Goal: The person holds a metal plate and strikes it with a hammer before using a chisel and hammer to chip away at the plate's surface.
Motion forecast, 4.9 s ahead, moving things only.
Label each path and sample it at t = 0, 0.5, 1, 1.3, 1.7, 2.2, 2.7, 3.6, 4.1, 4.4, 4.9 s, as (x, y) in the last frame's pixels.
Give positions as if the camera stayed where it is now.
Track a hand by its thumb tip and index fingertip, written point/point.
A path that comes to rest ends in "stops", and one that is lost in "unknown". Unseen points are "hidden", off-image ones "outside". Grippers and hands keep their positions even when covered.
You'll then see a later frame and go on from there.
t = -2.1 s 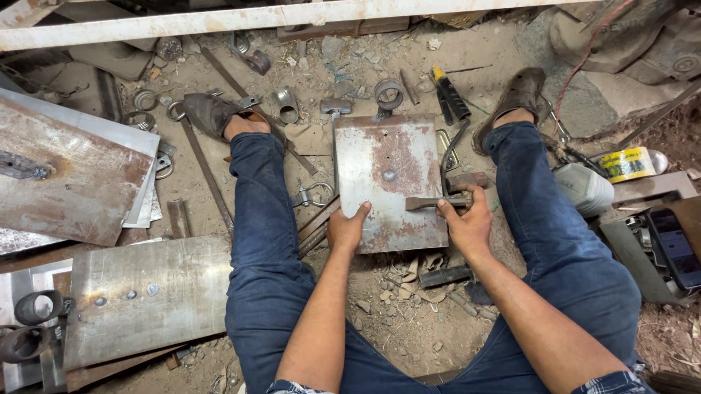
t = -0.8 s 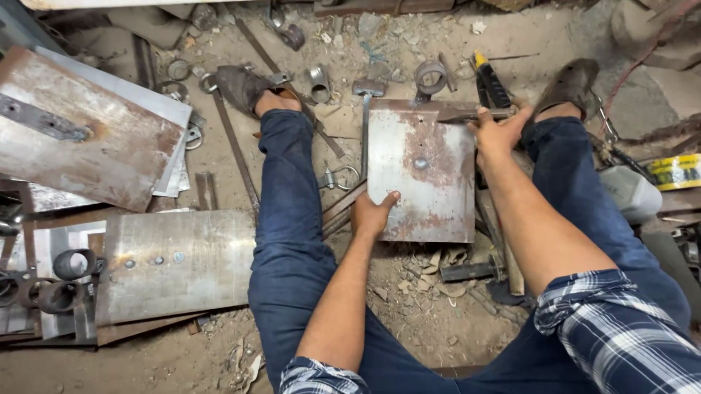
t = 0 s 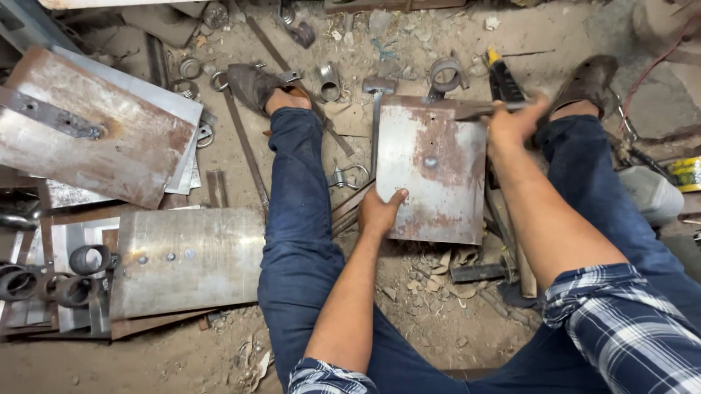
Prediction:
rusty metal plate with ring socket: (430, 167) (432, 163) (428, 159) (431, 163) (429, 161) (428, 159) (430, 162) (431, 159) (424, 165) (415, 162) (422, 164)
flat steel chisel: (491, 109) (503, 107) (468, 103) (501, 106) (480, 100) (482, 96) (461, 91) (488, 187) (497, 199) stops
left hand: (406, 189)/(388, 185) (406, 189)/(391, 188) (406, 189)/(391, 187) (406, 188)/(390, 184) (406, 188)/(390, 183) (405, 188)/(389, 186) (406, 188)/(390, 185) (403, 186)/(389, 187) (385, 183)/(384, 186) (385, 181)/(386, 184) (384, 185)/(379, 197)
right hand: (489, 100)/(521, 85) (498, 101)/(531, 90) (485, 96)/(519, 84) (497, 97)/(526, 86) (478, 91)/(505, 74) (482, 90)/(515, 75) (461, 85)/(482, 58) (489, 188)/(508, 182) (501, 203)/(515, 196) (512, 199)/(526, 198) (499, 206)/(510, 198)

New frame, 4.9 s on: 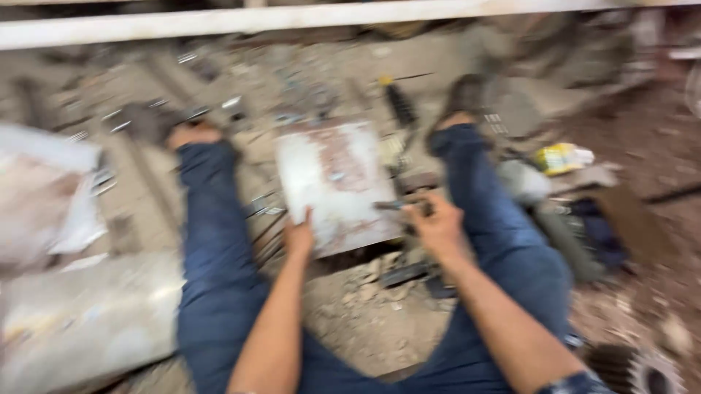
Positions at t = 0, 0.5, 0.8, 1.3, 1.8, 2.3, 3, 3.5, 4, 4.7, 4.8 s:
flat steel chisel: (400, 205) (386, 207) (386, 211) (388, 209) (387, 210) (389, 209) (388, 213) (388, 212) (385, 207) (344, 142) (344, 156)
left hand: (306, 209)/(304, 222) (314, 204)/(313, 212) (315, 205)/(313, 214) (315, 205)/(315, 217) (321, 207)/(316, 214) (323, 207)/(316, 215) (319, 209)/(313, 215) (319, 210)/(314, 216) (327, 210)/(315, 213) (332, 210)/(318, 209) (331, 209)/(316, 207)
right hand: (401, 211)/(409, 202) (390, 214)/(390, 205) (388, 216)/(391, 204) (385, 218)/(389, 206) (386, 219)/(391, 203) (388, 218)/(391, 202) (388, 222)/(393, 206) (389, 221)/(392, 205) (383, 221)/(386, 203) (345, 153)/(347, 144) (348, 166)/(349, 157)

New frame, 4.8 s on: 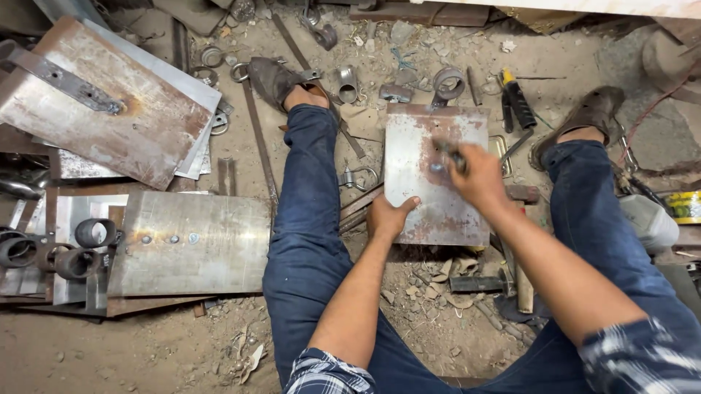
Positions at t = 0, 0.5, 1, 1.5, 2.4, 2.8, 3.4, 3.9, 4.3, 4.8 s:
flat steel chisel: (449, 151) (448, 161) (467, 158) (468, 153) (463, 158) (481, 141) (473, 160) (484, 155) (483, 155) (475, 159)
right hand: (451, 163)/(454, 153) (448, 169)/(452, 157) (471, 158)/(481, 152) (472, 164)/(478, 155) (463, 176)/(464, 158) (473, 161)/(478, 144) (487, 162)/(492, 145) (482, 168)/(488, 150) (482, 167)/(489, 151) (480, 167)/(482, 151)

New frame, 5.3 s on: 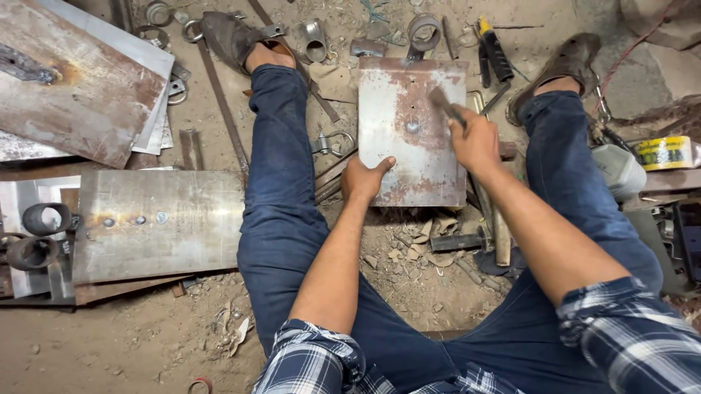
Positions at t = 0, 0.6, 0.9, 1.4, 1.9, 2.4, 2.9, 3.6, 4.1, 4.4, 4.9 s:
flat steel chisel: (450, 111) (430, 130) (425, 133) (410, 154) (413, 151) (419, 142) (437, 124) (445, 100) (447, 104) (438, 117) (436, 121)
right hand: (454, 116)/(457, 99) (442, 143)/(440, 125) (429, 150)/(424, 135) (426, 171)/(412, 148) (429, 150)/(412, 133) (438, 148)/(436, 142) (444, 129)/(444, 109) (447, 124)/(446, 104) (444, 123)/(444, 110) (448, 113)/(449, 99) (442, 129)/(440, 119)

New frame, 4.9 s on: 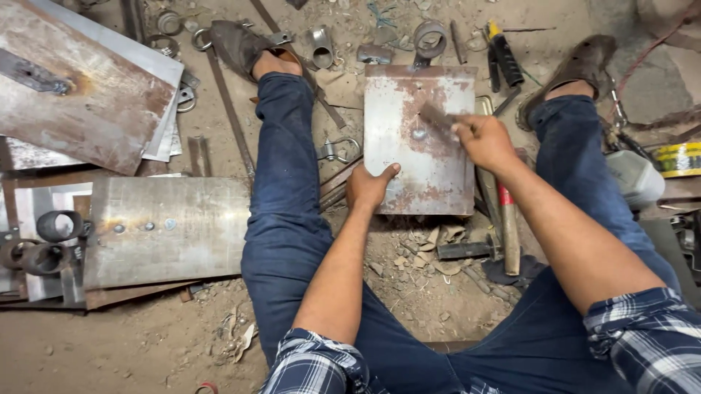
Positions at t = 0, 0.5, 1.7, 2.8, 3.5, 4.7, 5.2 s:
flat steel chisel: (445, 124) (465, 100) (423, 149) (433, 106) (435, 140) (432, 129) (449, 149)
right hand: (451, 133)/(450, 122) (464, 114)/(466, 105) (427, 170)/(417, 137) (438, 119)/(428, 93) (435, 149)/(428, 123) (439, 147)/(420, 116) (458, 163)/(454, 133)

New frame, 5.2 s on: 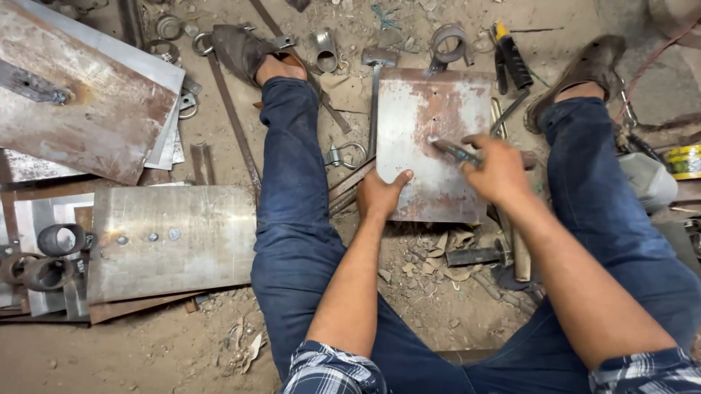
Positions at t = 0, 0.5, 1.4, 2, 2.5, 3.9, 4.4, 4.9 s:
flat steel chisel: (460, 153) (470, 138) (461, 109) (473, 88) (481, 93) (465, 80) (457, 100) (458, 105)
right hand: (470, 167)/(465, 137) (471, 134)/(484, 129) (461, 105)/(478, 93) (462, 103)/(477, 93) (463, 108)/(478, 95) (458, 89)/(469, 83) (463, 88)/(472, 75) (461, 116)/(464, 100)

